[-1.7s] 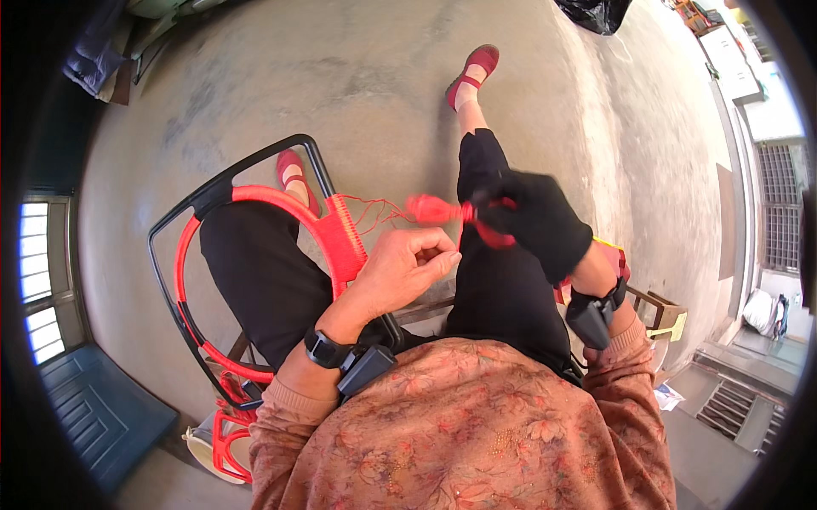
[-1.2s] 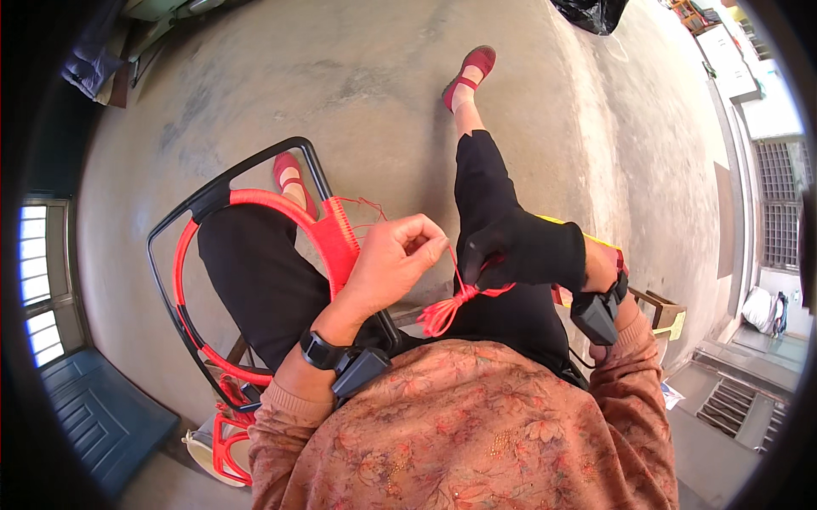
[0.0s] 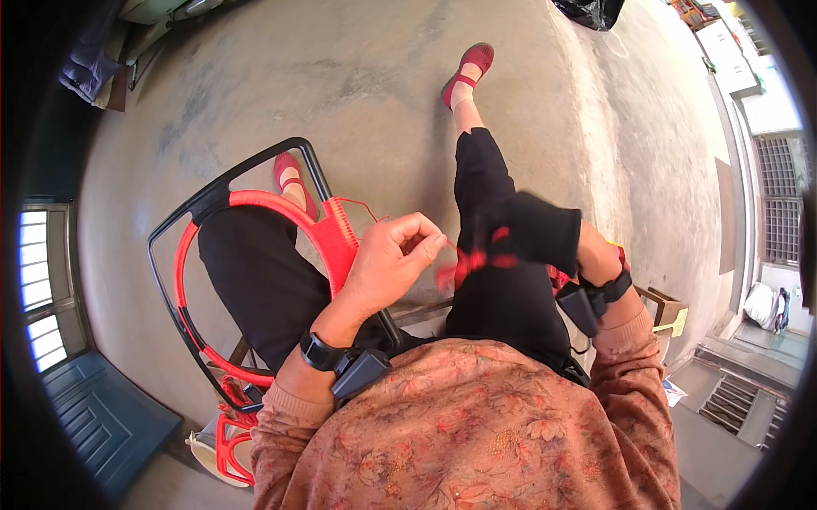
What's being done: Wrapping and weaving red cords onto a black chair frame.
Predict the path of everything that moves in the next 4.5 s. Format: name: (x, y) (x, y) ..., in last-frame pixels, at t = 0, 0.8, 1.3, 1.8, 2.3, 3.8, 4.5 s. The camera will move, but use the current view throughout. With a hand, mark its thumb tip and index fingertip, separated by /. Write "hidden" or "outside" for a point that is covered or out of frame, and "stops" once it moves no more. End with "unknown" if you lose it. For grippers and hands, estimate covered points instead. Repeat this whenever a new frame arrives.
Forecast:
bundle of red cord: (475, 261) (445, 219) (460, 260) (462, 269) (449, 202) (456, 223) (465, 260)
right hand: (495, 248)/(483, 246) (472, 233)/(469, 226) (485, 239)/(481, 233) (482, 257)/(477, 254) (476, 222)/(469, 218) (474, 228)/(466, 224) (485, 234)/(478, 230)

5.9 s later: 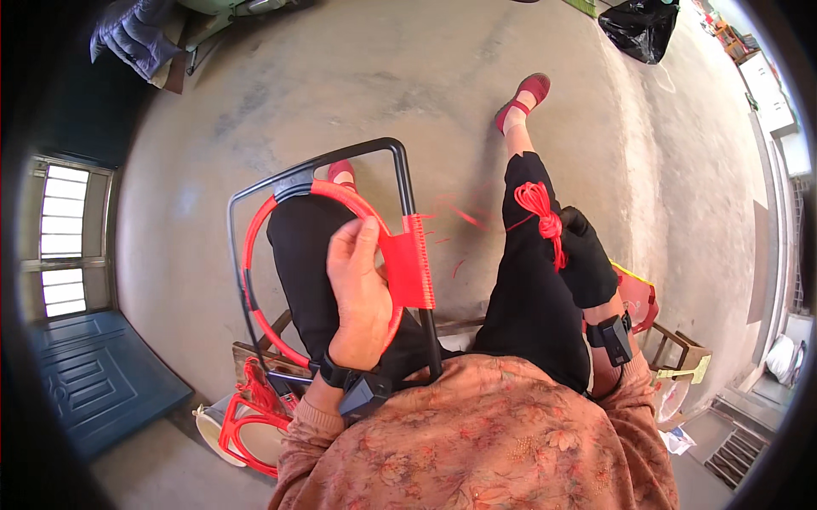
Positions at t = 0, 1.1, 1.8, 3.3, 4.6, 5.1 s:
black chair frame with red-wrapped ring: (324, 265) (329, 273) (329, 275) (325, 271) (392, 223) (430, 239)
bundle of red cord: (549, 223) (416, 217) (407, 215) (467, 245) (627, 270) (611, 280)
left hand: (367, 221)/(368, 217) (428, 224)/(420, 202) (413, 212)/(428, 217) (428, 232)/(427, 227) (535, 276)/(526, 260) (469, 310)/(434, 224)
right hand: (555, 226)/(558, 224) (433, 213)/(420, 205) (443, 228)/(438, 206) (453, 235)/(452, 243) (648, 232)/(639, 246) (634, 251)/(623, 260)

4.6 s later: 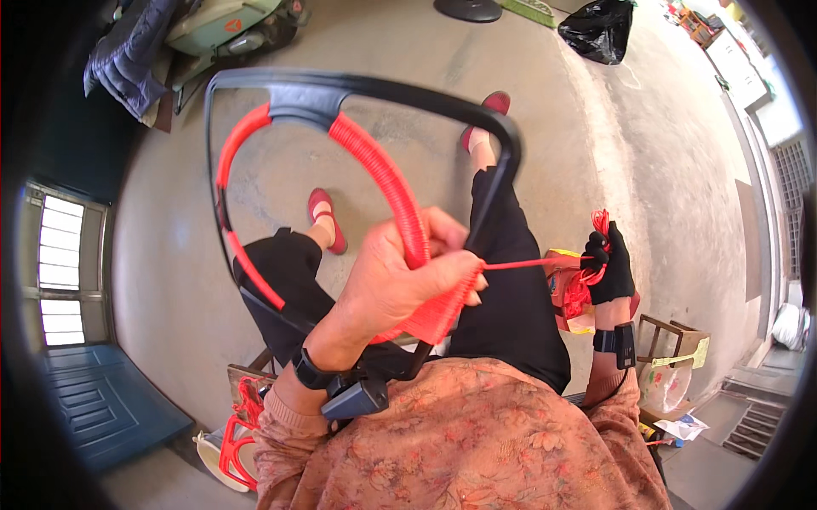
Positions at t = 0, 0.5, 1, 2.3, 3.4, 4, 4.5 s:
black chair frame with red-wrapped ring: (338, 223) (392, 247) (415, 253) stops
bundle of red cord: (595, 261) (581, 274) (591, 270) (567, 250) (462, 159) (402, 245) (375, 406)
left hand: (466, 259)/(458, 246) (432, 309)/(393, 233) (441, 277)/(410, 235) (418, 266)/(414, 239) (414, 276)/(418, 250) (401, 247)/(409, 246) (371, 427)/(370, 401)
right hand: (611, 221)/(604, 236) (601, 243)/(591, 253) (613, 239)/(600, 248) (585, 226)/(569, 212) (457, 167)/(456, 114) (438, 247)/(430, 219) (422, 322)/(399, 296)

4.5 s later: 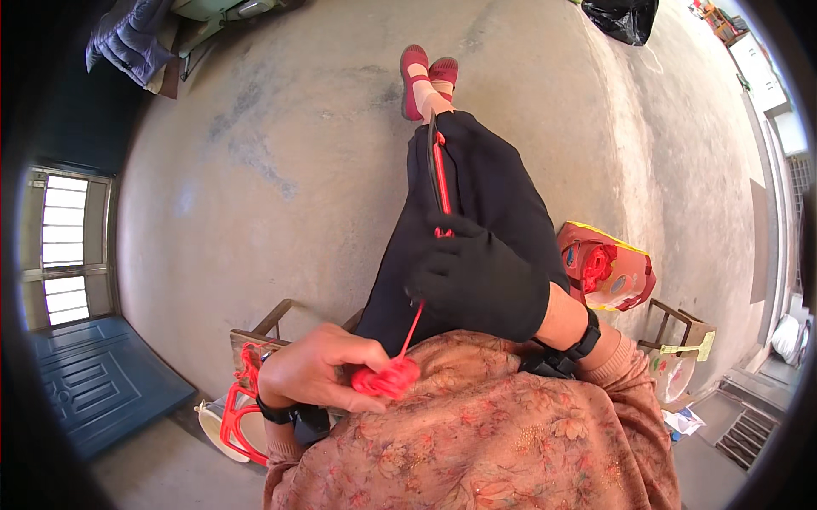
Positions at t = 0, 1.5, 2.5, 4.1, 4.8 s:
bundle of red cord: (387, 379) (527, 193) (514, 228) (425, 242) (466, 207)
left hand: (382, 401)/(382, 372) (414, 237)/(421, 238) (368, 278)/(389, 276) (445, 247)/(425, 231) (403, 212)/(391, 186)
right hand: (441, 288)/(419, 257) (544, 204)/(532, 185) (522, 187)/(505, 185) (472, 277)/(467, 289) (482, 220)/(481, 194)

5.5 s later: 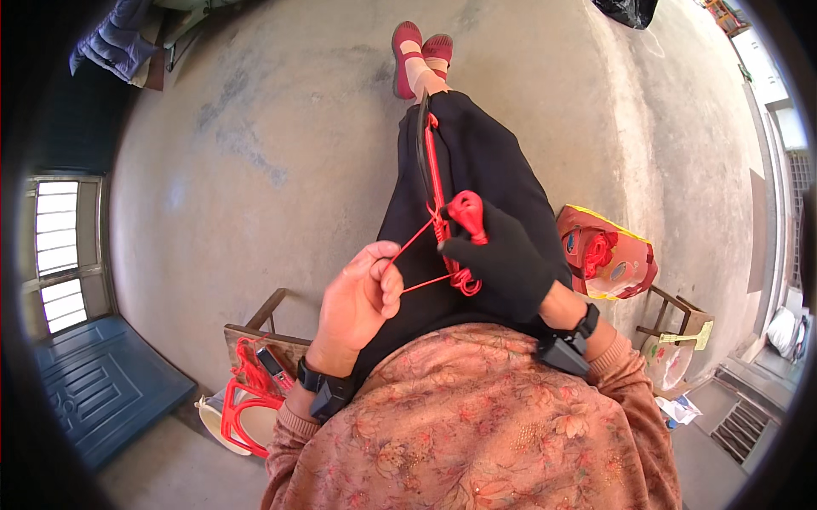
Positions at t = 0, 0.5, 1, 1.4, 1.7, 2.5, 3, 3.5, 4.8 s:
bundle of red cord: (465, 240) (528, 191) (438, 196) (404, 206) (370, 231) (376, 232) (382, 205) (486, 199) (440, 236)
left hand: (358, 250)/(393, 252) (373, 291)/(388, 312) (422, 204)/(421, 178) (393, 182)/(405, 177) (357, 207)/(369, 219) (421, 261)/(397, 213) (398, 220)/(380, 193) (383, 205)/(374, 185) (381, 258)/(387, 261)
right hand: (445, 242)/(449, 222) (535, 175)/(521, 160) (447, 174)/(446, 157) (456, 181)/(462, 149) (471, 203)/(477, 168) (483, 264)/(477, 273) (488, 187)/(469, 164) (511, 206)/(497, 166) (423, 245)/(433, 229)

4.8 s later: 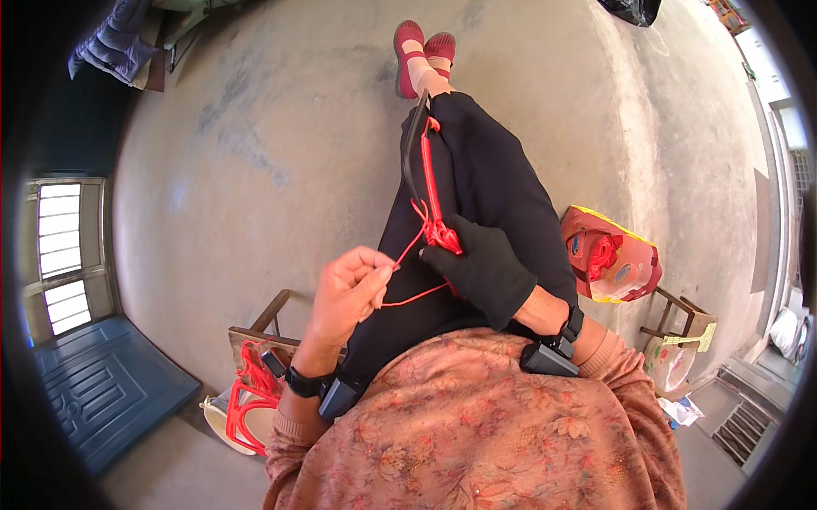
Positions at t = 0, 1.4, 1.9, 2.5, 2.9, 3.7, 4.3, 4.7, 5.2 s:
bundle of red cord: (444, 242) (379, 215) (352, 287) (312, 274) (378, 231) (372, 197) (593, 381) (509, 225) (450, 247)
left hand: (386, 266)/(391, 268) (383, 196)/(396, 201) (348, 310)/(342, 263) (325, 264)/(329, 256) (413, 248)/(398, 224) (362, 179)/(367, 173) (380, 236)/(431, 270) (325, 271)/(357, 270) (348, 350)/(357, 358)
right hand: (427, 252)/(438, 236) (469, 190)/(474, 152) (411, 245)/(386, 204) (478, 344)/(475, 333) (516, 337)/(510, 331) (463, 200)/(464, 185) (646, 380)/(632, 348) (492, 235)/(489, 207) (431, 246)/(445, 226)

